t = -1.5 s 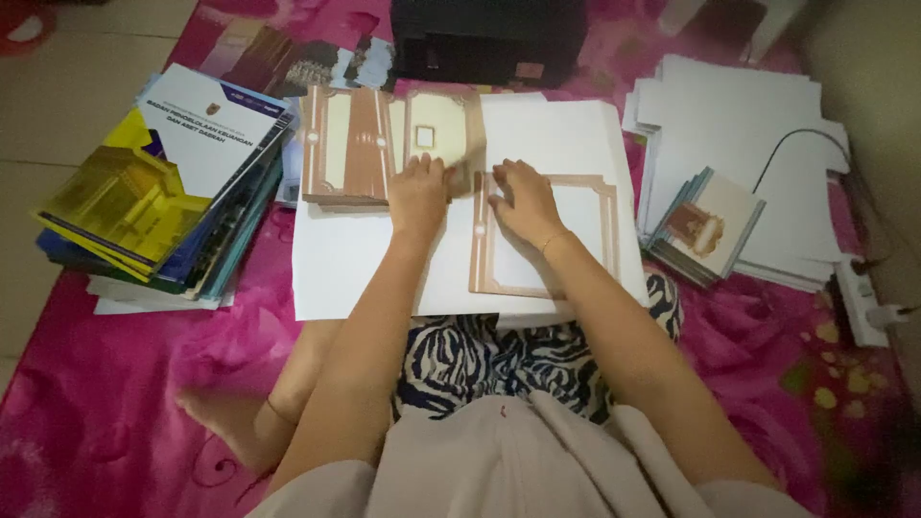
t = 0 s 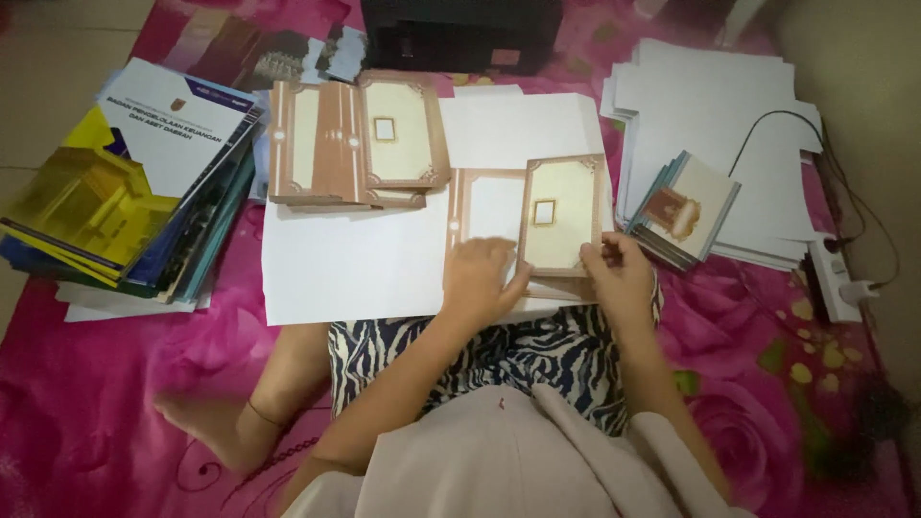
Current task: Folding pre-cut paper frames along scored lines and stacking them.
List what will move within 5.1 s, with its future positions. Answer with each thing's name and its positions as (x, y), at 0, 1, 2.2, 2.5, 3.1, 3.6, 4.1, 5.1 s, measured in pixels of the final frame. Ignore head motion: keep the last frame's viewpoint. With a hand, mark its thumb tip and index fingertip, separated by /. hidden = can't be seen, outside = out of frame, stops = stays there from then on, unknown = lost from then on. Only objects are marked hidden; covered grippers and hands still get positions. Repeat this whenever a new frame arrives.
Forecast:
brown-bordered paper frame card: (558, 217) (522, 228) stops
left hand: (527, 265)/(515, 245) (495, 251)/(472, 205) (498, 253)/(480, 217) stops
right hand: (581, 246)/(599, 240) (517, 275)/(517, 251) (506, 223)/(511, 192) (504, 284)/(509, 248) (505, 282)/(512, 246) (509, 275)/(514, 238) (508, 277)/(516, 245) (502, 232)/(509, 201)

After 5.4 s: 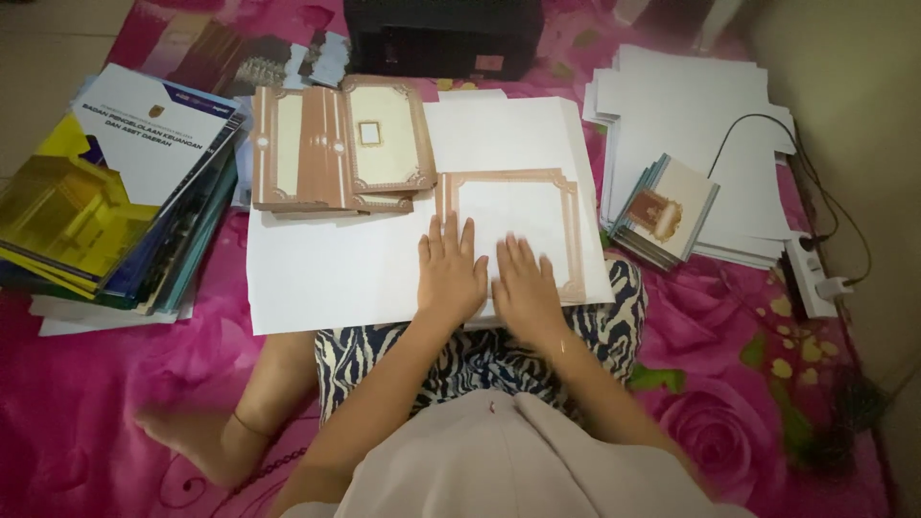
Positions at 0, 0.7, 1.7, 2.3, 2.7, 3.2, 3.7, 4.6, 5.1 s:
right hand: (496, 279)/(500, 243) (495, 229)/(502, 198) (491, 223)/(502, 194) (495, 262)/(503, 228) (495, 268)/(502, 232) (497, 223)/(503, 191) (500, 204)/(507, 174) (496, 242)/(505, 212) (503, 292)/(507, 256)

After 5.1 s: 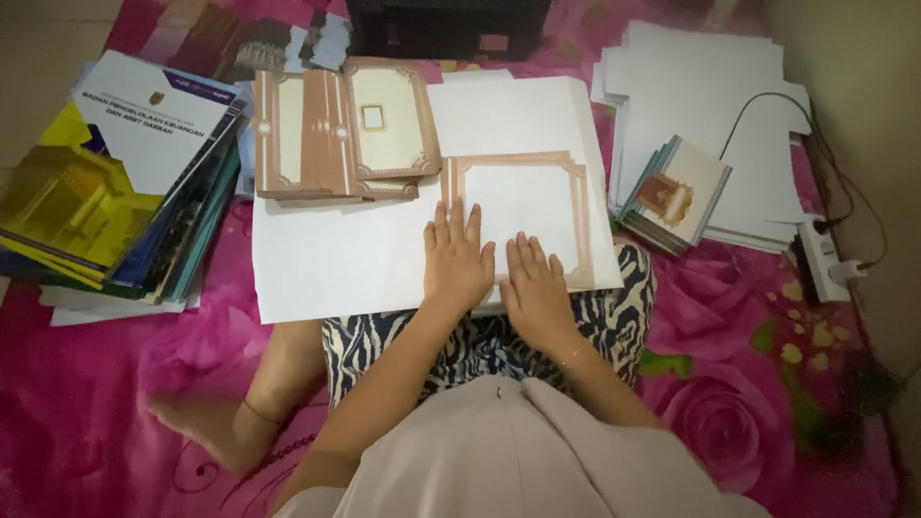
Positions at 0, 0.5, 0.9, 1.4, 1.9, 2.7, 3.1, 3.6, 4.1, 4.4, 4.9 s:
left hand: (491, 242)/(474, 208) (490, 243)/(473, 209) (492, 242)/(474, 208) (492, 243)/(474, 209) (491, 240)/(471, 204) (530, 176)/(518, 142) (545, 263)/(541, 224) (549, 278)/(539, 232) (544, 241)/(529, 195) (540, 213)/(525, 174) (517, 295)/(504, 249)
right hand: (505, 280)/(509, 243) (499, 247)/(506, 211) (500, 209)/(507, 178) (502, 255)/(507, 219) (517, 283)/(519, 245) (554, 211)/(567, 180) stops

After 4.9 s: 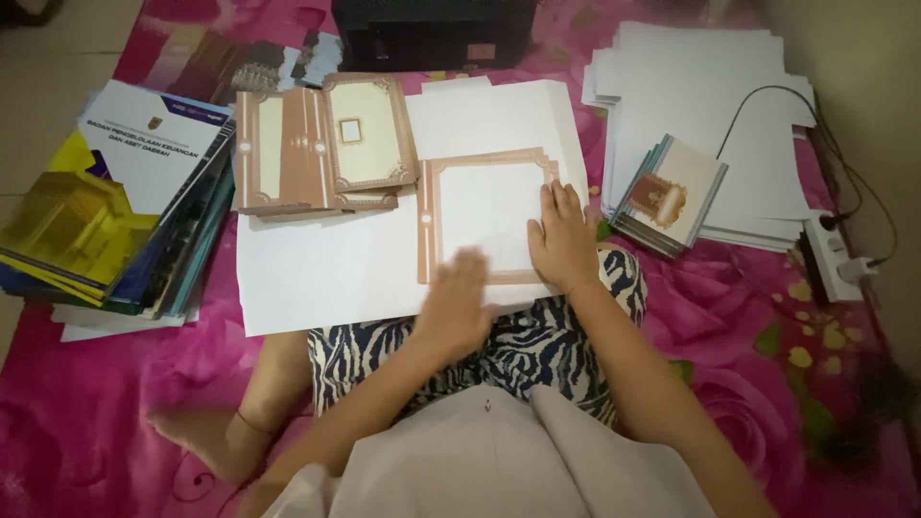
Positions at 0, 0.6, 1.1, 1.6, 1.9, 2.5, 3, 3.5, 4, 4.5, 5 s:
left hand: (495, 302)/(484, 256) (511, 188)/(497, 153) (516, 209)/(501, 171) (520, 252)/(511, 208) (518, 220)/(505, 180) (523, 209)/(507, 168) (474, 294)/(448, 254) (519, 217)/(506, 176) (520, 201)/(501, 164) (523, 220)/(503, 176) (517, 257)/(511, 214)

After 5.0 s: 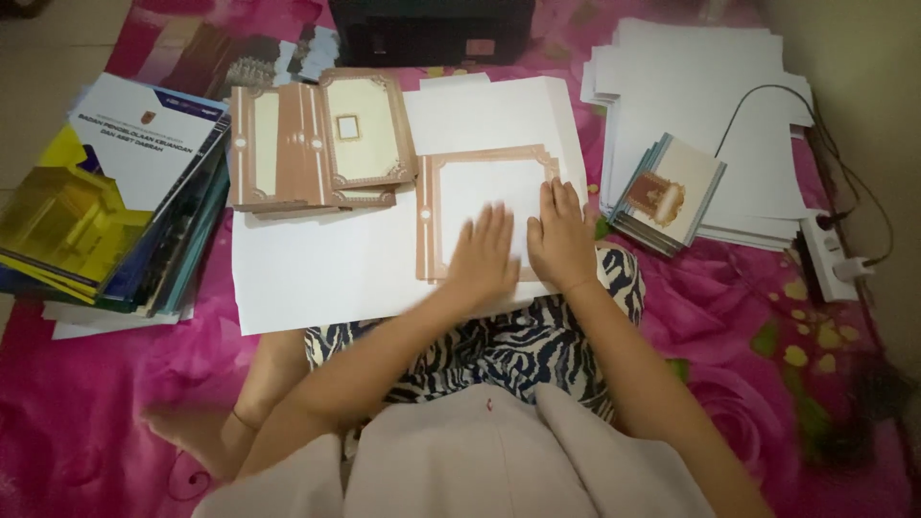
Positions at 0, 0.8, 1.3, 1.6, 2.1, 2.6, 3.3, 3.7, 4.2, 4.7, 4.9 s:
left hand: (515, 255)/(509, 211) (456, 306)/(432, 259) (516, 195)/(500, 158) (520, 296)/(516, 249) (524, 261)/(512, 216) (509, 205)/(497, 167) (521, 213)/(509, 170) (456, 305)/(440, 256) (403, 204)/(387, 156) (398, 177)/(383, 155) (396, 176)/(383, 158)
right hand: (533, 218)/(545, 184) (534, 217)/(545, 185) (536, 217)/(546, 185) (534, 220)/(547, 187) (534, 220)/(547, 186) (535, 218)/(547, 186) (536, 218)/(547, 186) (535, 220)/(547, 188) (540, 214)/(536, 203) (444, 141)/(445, 125) (415, 127)/(423, 121)

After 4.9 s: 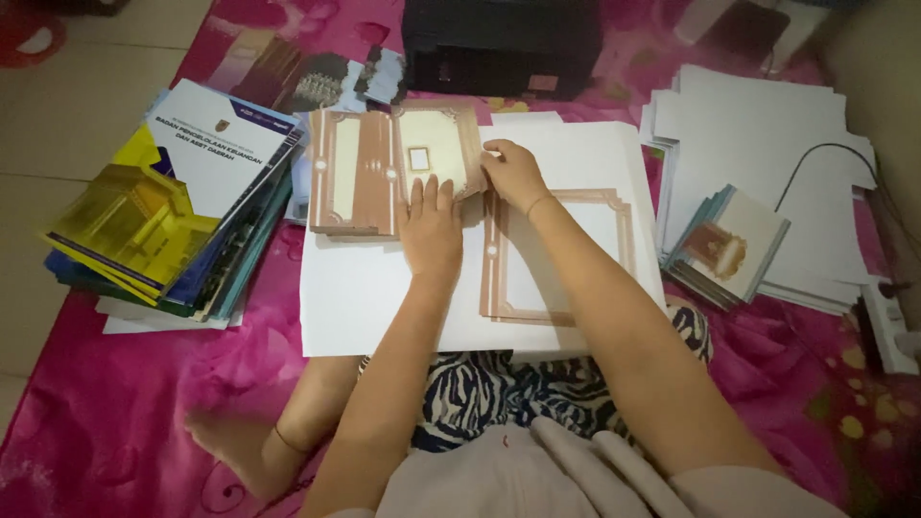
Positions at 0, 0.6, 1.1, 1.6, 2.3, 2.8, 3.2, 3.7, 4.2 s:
brown-bordered paper frame card: (555, 260) (555, 260) (555, 260) (582, 253) (608, 239) hidden hidden hidden hidden
brown-bordered paper frame card: (437, 150) (449, 156) (591, 119) (754, 230) (542, 226) (588, 236) (574, 238) (593, 258) (581, 259)
left hand: (459, 203)/(447, 184) (461, 219)/(447, 191) (464, 232)/(449, 196) (543, 304)/(510, 259) (547, 316)/(515, 249) (554, 313)/(506, 266) (553, 313)/(510, 259) (554, 331)/(524, 273) (562, 326)/(516, 237)
right hand: (479, 156)/(485, 150) (487, 162)/(503, 159) (616, 149)/(621, 138) (793, 268)/(788, 236) (547, 297)/(551, 255) (570, 305)/(610, 262) (588, 278)/(624, 224) (616, 297)/(669, 243) (619, 282)/(643, 243)

